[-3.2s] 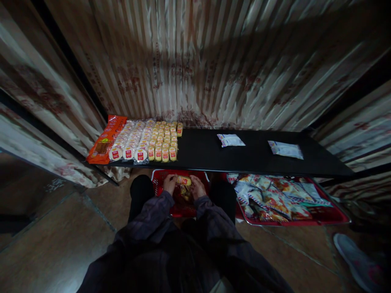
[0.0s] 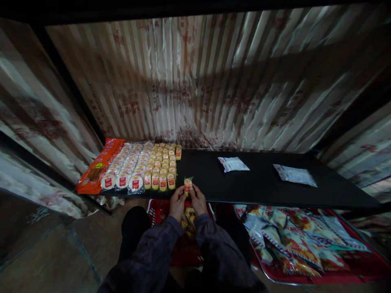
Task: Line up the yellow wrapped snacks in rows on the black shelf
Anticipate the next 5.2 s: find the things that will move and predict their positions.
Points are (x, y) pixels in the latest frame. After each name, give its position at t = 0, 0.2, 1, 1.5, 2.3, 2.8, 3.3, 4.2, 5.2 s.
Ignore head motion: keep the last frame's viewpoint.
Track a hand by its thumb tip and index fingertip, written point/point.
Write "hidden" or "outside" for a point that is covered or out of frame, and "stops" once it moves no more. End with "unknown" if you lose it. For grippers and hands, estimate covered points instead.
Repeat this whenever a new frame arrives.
yellow wrapped snack with red label: (188, 186) (188, 181) (185, 166) (183, 161) (182, 159) (180, 158) stops
left hand: (186, 195)/(186, 187) (185, 189)/(186, 182) (185, 173)/(186, 169) (187, 170)/(188, 164) (186, 166)/(186, 161) unknown
right hand: (191, 188)/(189, 184) (191, 184)/(190, 180) (186, 171)/(187, 168) (184, 165)/(185, 163) (184, 162)/(184, 160) (182, 163)/(181, 160) (183, 165)/(180, 161) (183, 165)/(182, 160) (189, 197)/(185, 192)

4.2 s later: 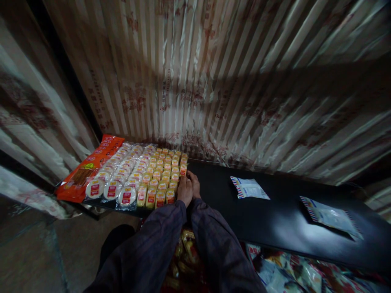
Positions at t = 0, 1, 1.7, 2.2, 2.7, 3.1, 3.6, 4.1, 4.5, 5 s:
yellow wrapped snack with red label: hidden hidden hidden hidden (176, 245) (186, 245) (182, 246) (181, 249) (184, 248) (186, 245)
right hand: (186, 179)/(186, 172) (190, 225)/(185, 218) unknown

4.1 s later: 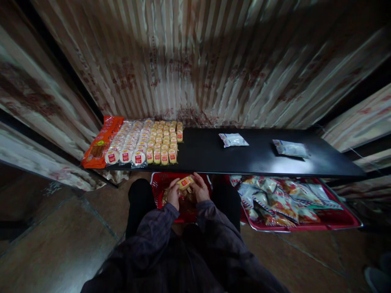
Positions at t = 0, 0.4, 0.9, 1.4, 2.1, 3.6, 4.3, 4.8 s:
yellow wrapped snack with red label: (185, 182) (187, 181) (188, 179) (189, 175) (185, 178) (188, 170) (187, 165) (188, 157)
left hand: (180, 185)/(179, 179) (185, 187)/(183, 183) (187, 184)/(184, 180) (191, 183)/(186, 179) (182, 179)/(183, 181) (186, 183)/(186, 174) (185, 179)/(186, 169) (186, 169)/(188, 160)
right hand: (191, 183)/(194, 174) (192, 180)/(194, 179) (192, 181)/(192, 180) (192, 179)/(193, 178) (193, 178)/(193, 178) (189, 176)/(189, 172) (189, 171)/(190, 167) (189, 164)/(191, 160)

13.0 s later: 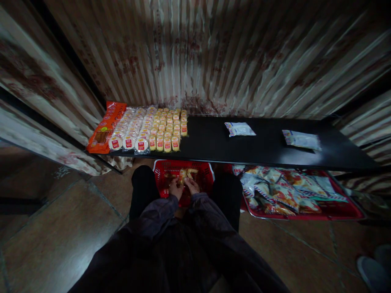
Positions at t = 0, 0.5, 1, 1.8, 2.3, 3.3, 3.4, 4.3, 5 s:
yellow wrapped snack with red label: (183, 175) (187, 176) (189, 176) (189, 169) (193, 157) (189, 140) (189, 139) (186, 134) (185, 130)

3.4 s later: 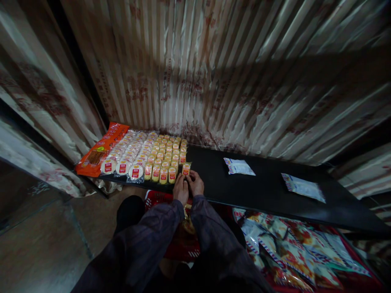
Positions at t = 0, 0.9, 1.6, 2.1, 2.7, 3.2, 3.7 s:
yellow wrapped snack with red label: (186, 170) (183, 164) (183, 161) stops
left hand: (184, 182)/(186, 176) (187, 173)/(187, 168) (187, 178)/(191, 167) (186, 176)/(191, 166) (185, 174)/(187, 164) (185, 174)/(187, 164) (189, 178)/(189, 168)
right hand: (187, 176)/(188, 172) (185, 169)/(184, 166) (191, 167)/(188, 165) (192, 148)/(188, 147) (192, 144)/(189, 144) (191, 144)/(186, 143) (202, 160)/(193, 158)

